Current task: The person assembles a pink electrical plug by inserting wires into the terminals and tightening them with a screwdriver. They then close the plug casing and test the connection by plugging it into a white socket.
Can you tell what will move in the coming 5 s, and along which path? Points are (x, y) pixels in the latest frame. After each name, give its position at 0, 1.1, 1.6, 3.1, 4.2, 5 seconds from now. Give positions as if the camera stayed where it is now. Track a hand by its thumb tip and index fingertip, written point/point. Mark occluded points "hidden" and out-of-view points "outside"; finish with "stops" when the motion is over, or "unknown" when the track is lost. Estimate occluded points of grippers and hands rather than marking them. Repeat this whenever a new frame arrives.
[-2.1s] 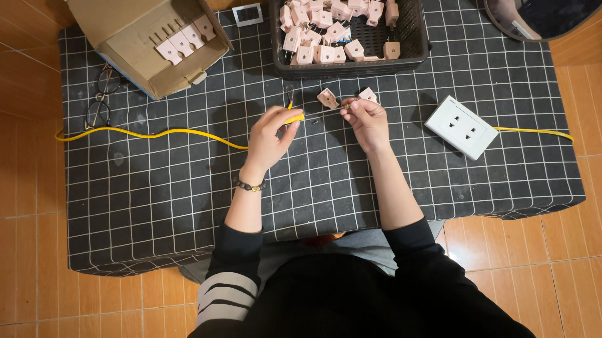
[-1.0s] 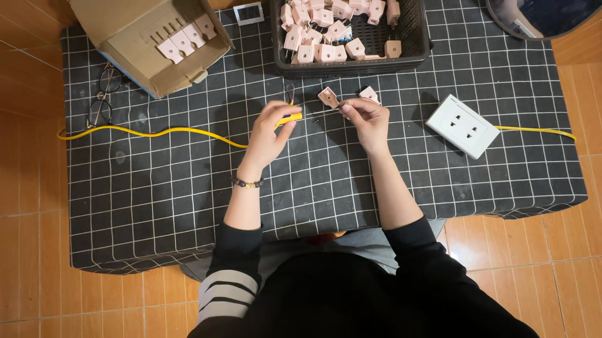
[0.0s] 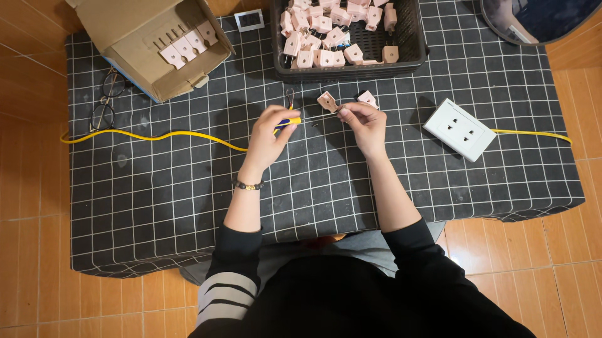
yellow and blue screwdriver: (297, 120) (323, 147) stops
yellow cable: (182, 132) (183, 132) (193, 132) (195, 132) (194, 133) (191, 136)
metal plug pin: (339, 111) (357, 99) (339, 109) (332, 116) (328, 119) (322, 122)
left hand: (295, 124)/(300, 113) (288, 120)/(289, 115) (312, 132)/(321, 119) (314, 134)/(325, 125) (316, 133)/(319, 124) (315, 131)/(315, 128)
right hand: (342, 109)/(342, 107) (359, 98)/(358, 95) (346, 105)/(345, 103) (337, 111)/(336, 109) (327, 123)/(328, 121) (324, 121)/(327, 121)

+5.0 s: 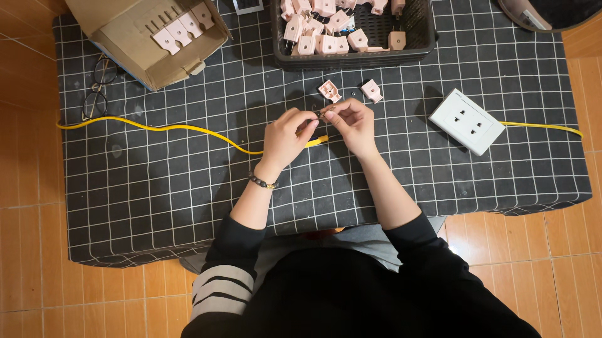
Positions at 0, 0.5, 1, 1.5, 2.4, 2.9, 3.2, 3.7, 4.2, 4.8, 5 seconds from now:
yellow and blue screwdriver: (324, 139) (324, 139) (324, 139) (324, 139) (275, 107) (279, 111) (280, 111) (282, 114) stops
metal plug pin: (323, 113) (318, 115) (317, 116) (320, 115) (334, 103) (330, 107) stops
left hand: (315, 122)/(316, 118) (315, 124)/(315, 124) (316, 126)/(317, 126) (314, 122)/(314, 121) (270, 117)/(274, 103) (279, 113)/(280, 106) (280, 115)/(281, 107) (282, 117)/(284, 111) (275, 113)/(277, 99) (282, 116)/(284, 99) (278, 111)/(280, 94)
right hand: (325, 111)/(329, 111) (317, 121)/(320, 117) (319, 122)/(318, 120) (323, 112)/(325, 109) (335, 102)/(338, 99) (332, 107)/(335, 102) (332, 107)/(335, 103) (332, 108)/(334, 105) (329, 110)/(332, 107) stops

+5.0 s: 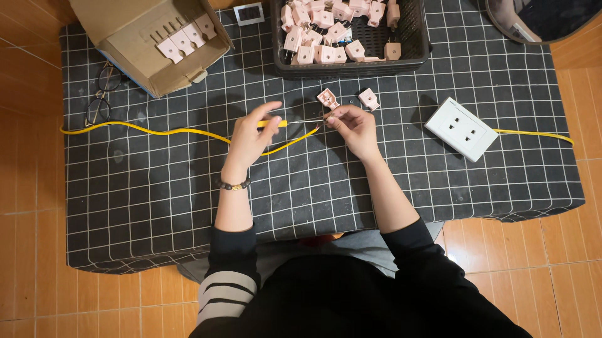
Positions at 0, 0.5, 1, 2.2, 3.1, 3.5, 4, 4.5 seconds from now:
yellow and blue screwdriver: (283, 123) (283, 123) (283, 122) (295, 129) (298, 144) (296, 128) (279, 114) (269, 120)
metal plug pin: hidden hidden hidden hidden (357, 105) (338, 115) (350, 104) (352, 101)
left hand: (279, 118)/(281, 102) (283, 121)/(288, 112) (284, 123)/(287, 116) (300, 136)/(297, 127) (302, 151)/(302, 145) (301, 131)/(303, 124) (286, 120)/(283, 111) (317, 139)/(325, 126)
right hand: (327, 118)/(329, 114) (328, 119)/(331, 115) (328, 118)/(331, 114) (343, 108)/(346, 105) (358, 103)/(357, 103) (347, 110)/(343, 107) (353, 102)/(351, 99) (357, 99)/(355, 98)

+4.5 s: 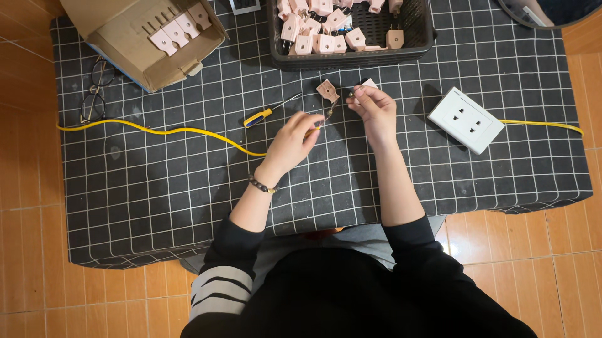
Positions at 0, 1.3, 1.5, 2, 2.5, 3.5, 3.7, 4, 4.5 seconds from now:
yellow and blue screwdriver: (267, 113) (267, 113) (267, 113) (267, 113) (273, 106) (287, 119) (289, 115) stops
metal plug pin: (330, 111) (338, 149) (339, 151) (338, 133) hidden hidden hidden hidden hidden
metal plug pin: (354, 92) (328, 125) (328, 125) (328, 113) (334, 106) stops
left hand: (317, 132)/(325, 118) (326, 141)/(331, 142) (326, 143)/(330, 145) (318, 137)/(327, 121) (264, 106)/(268, 97) (286, 117)/(287, 124) (291, 117)/(289, 111) (292, 117)/(291, 108) (289, 114)/(284, 103)
right hand: (358, 89)/(356, 89) (329, 121)/(327, 115) (330, 120)/(326, 115) (331, 108)/(327, 105) (338, 99)/(334, 94) (336, 100)/(335, 95) stops

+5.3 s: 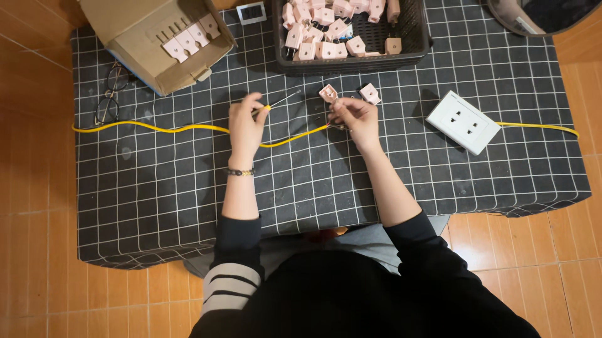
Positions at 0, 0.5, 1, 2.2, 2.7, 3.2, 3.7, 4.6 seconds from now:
yellow cable: (199, 126) (203, 125) (202, 126) (204, 134) (203, 134) (202, 131) (203, 133) (199, 143)
pink plug casing half: (370, 94) (371, 92) (353, 96) (337, 101) (336, 104) (335, 112) (334, 114) (319, 139)
left hand: (266, 110)/(261, 96) (310, 126)/(313, 119) (311, 124)/(317, 107) (316, 134)/(329, 114) (316, 138)/(331, 119) (320, 129)/(321, 125) (318, 124)/(312, 129) (313, 131)/(313, 128)
right hand: (333, 103)/(333, 100) (366, 91)/(372, 82) (363, 92)/(355, 83) (332, 102)/(329, 95) (332, 101)/(326, 100) (336, 101)/(324, 104) (334, 103)/(323, 109) (315, 127)/(308, 139)

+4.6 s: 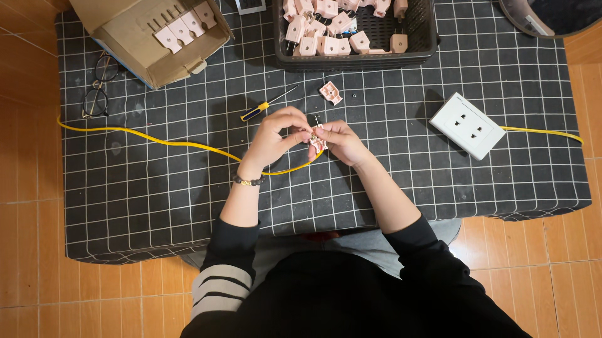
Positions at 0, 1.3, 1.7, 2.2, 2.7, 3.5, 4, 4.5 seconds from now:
yellow cable: (191, 144) (189, 149) (188, 149) (182, 153) (189, 148) (186, 145) stops
pink plug casing half: (330, 92) (330, 92) (330, 92) (317, 97) (302, 104) (314, 126) stops
pink plug casing half: (318, 141) (313, 137) (311, 137) (312, 133) (314, 130) stops
left hand: (312, 133)/(312, 130) (315, 125)/(317, 123) (305, 116)/(314, 114) (341, 105)/(337, 91) (306, 112)/(300, 86) (307, 139)/(315, 126) (307, 140)/(316, 125) (312, 136)/(310, 111)
right hand: (314, 129)/(307, 141) (300, 137)/(302, 145) (303, 138)/(300, 143) (299, 150)/(300, 149) (307, 126)/(302, 132) (310, 130)/(301, 128) (313, 131)/(302, 122) (302, 128)/(302, 124)

